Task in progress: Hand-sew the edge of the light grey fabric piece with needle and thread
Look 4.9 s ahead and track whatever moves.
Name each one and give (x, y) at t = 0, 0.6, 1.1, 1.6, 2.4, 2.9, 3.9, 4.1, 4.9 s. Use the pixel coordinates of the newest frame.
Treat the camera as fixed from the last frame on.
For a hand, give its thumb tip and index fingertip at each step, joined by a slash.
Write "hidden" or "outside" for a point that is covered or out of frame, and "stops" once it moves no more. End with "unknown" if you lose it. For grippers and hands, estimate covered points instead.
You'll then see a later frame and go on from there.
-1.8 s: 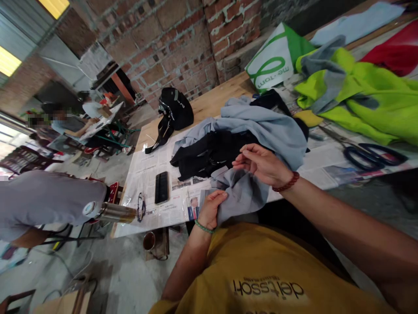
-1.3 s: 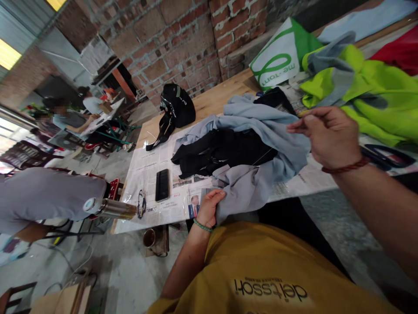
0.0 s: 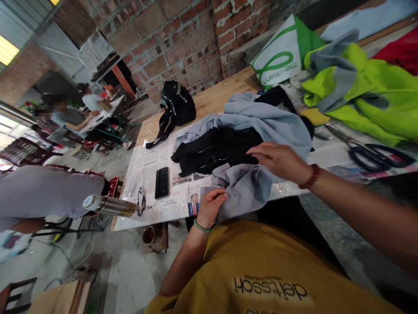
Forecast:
light grey fabric piece: (242, 188) (239, 197) (239, 199) (239, 199) (241, 201) (243, 199) (240, 202) (240, 202) (233, 204)
sewing needle with thread: (249, 154) (227, 185) (228, 188) (225, 184) (227, 186) (232, 184) (227, 187) stops
left hand: (229, 195)/(227, 193) (227, 196)/(227, 196) (228, 196)/(229, 195) (228, 195)/(229, 194) (233, 196)/(235, 194) (236, 197)/(241, 195) (228, 195)/(233, 193) (227, 194)/(230, 192) (226, 191)/(224, 192)
right hand: (255, 155)/(247, 155) (232, 184)/(229, 191) (233, 187)/(229, 195) (230, 184)/(225, 189) (228, 187)/(233, 187) (230, 184)/(236, 186) (226, 186)/(234, 190) (228, 186)/(231, 190) (229, 191)/(225, 192)

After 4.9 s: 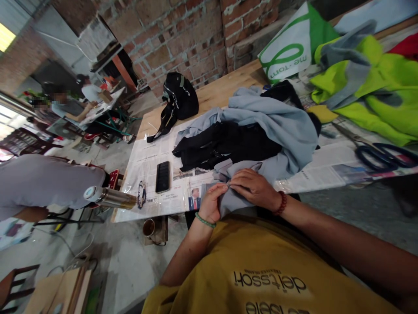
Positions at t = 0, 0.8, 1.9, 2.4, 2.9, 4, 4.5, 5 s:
light grey fabric piece: (235, 199) (234, 200) (241, 194) (242, 187) (243, 187) (242, 192) (243, 186) (242, 184)
sewing needle with thread: (229, 183) (228, 183) (226, 169) (240, 154) (271, 124) (233, 170) (245, 161) (257, 169)
left hand: (229, 186)/(226, 188) (230, 188)/(227, 188) (236, 191)/(232, 193) (230, 189)/(226, 191) (229, 189)/(225, 191) (232, 192)/(232, 187) (237, 192)/(237, 191) (235, 193)/(233, 192)
right hand: (232, 186)/(227, 187) (230, 184)/(227, 186) (231, 169)/(229, 171) (244, 157)/(241, 157) (273, 128)/(266, 129) (235, 169)/(233, 172) (248, 162)/(244, 164) (261, 173)/(254, 170)

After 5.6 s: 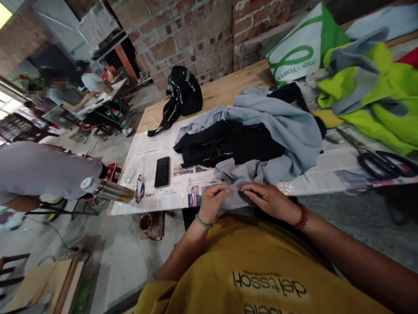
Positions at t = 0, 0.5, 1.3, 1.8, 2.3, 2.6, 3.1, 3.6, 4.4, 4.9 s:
light grey fabric piece: (242, 179) (242, 179) (243, 180) (242, 178) (242, 186) (233, 181) (232, 182) (231, 181) (229, 182) (231, 185)
sewing needle with thread: (240, 190) (239, 191) (238, 190) (237, 189) (246, 180) (232, 186) stops
left hand: (229, 190)/(229, 188) (230, 191)/(231, 189) (233, 193)/(237, 191) (234, 194)/(237, 191) (233, 194)/(236, 191) (234, 197)/(239, 193) stops
right hand: (245, 192)/(239, 194) (243, 192)/(239, 194) (243, 193)/(238, 196) (242, 193)/(237, 190) (250, 181)/(246, 178) (234, 186)/(232, 186) (236, 185)/(233, 186) (234, 188)/(231, 191) (233, 189)/(228, 188) (235, 187)/(229, 184)

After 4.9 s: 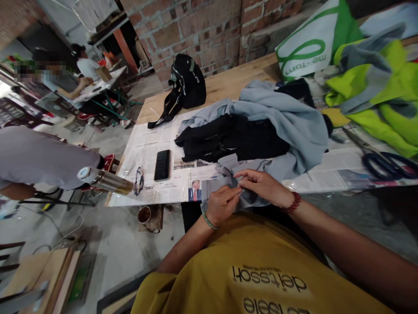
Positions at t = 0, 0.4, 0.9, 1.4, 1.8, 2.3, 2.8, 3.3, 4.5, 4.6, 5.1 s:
light grey fabric piece: (235, 180) (235, 180) (235, 180) (236, 181) (235, 181) (245, 195) (246, 195) (246, 195) (244, 191) (243, 188) (245, 182)
sewing needle with thread: (238, 183) (238, 184) (240, 184) (239, 185) (240, 185) (241, 185) (242, 182) (242, 182) (240, 181) (242, 176) (251, 156)
left hand: (238, 194)/(244, 190) (239, 193)/(243, 191) (241, 193)/(245, 191) (240, 194)/(244, 191) (240, 193)/(244, 191) (239, 193)/(243, 191) (241, 193)/(242, 191) (241, 193)/(241, 191) (240, 193)/(241, 195) (242, 197)/(243, 200) (229, 187)/(232, 187)
right hand: (239, 182)/(233, 179) (240, 183)/(233, 178) (241, 183)/(235, 178) (241, 184)/(235, 180) (241, 183)/(235, 179) (242, 183)/(240, 179) (244, 181)/(243, 175) (243, 179)/(243, 173) (242, 172)/(243, 179) (245, 168)/(246, 175) (257, 151)/(254, 155)

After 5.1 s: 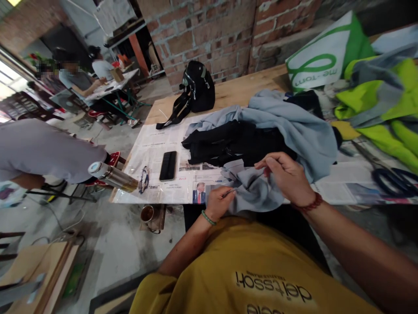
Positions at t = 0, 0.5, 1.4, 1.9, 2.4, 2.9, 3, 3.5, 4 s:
sewing needle with thread: (261, 162) (270, 156) (325, 121) (245, 173) (259, 173) (279, 164) (277, 165) (245, 177) (247, 185)
left hand: (235, 192)/(237, 192) (235, 192)/(237, 192) (234, 193)/(235, 194) (234, 193)/(235, 194) (234, 193)/(235, 194) (246, 190)/(248, 188) stops
right hand: (266, 157)/(263, 162) (275, 158)/(269, 157) (327, 123)/(322, 120) (249, 173)/(245, 175) (261, 174)/(257, 176) (282, 165)/(276, 164) (281, 167)/(274, 164) (253, 178)/(243, 181) (253, 184)/(245, 188)

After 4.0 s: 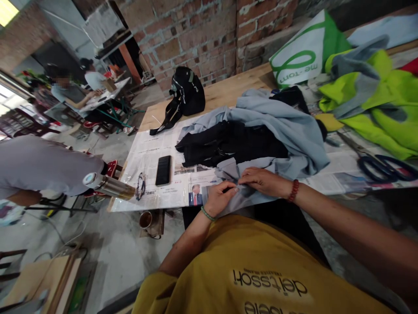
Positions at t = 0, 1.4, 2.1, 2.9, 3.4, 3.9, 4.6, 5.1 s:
light grey fabric piece: (245, 193) (243, 193) (236, 194) (237, 193) (237, 193) (244, 190) (250, 183) (250, 183)
sewing needle with thread: (238, 183) (235, 182) (232, 183) (232, 185) (234, 182) (241, 175) (273, 159) (284, 157)
right hand: (243, 182)/(236, 187) (232, 180)/(240, 186) (236, 186)/(231, 183) (234, 185)/(232, 186) (238, 180)/(236, 181) (243, 170)/(242, 172) (279, 153)/(279, 152) (287, 159)/(283, 157)

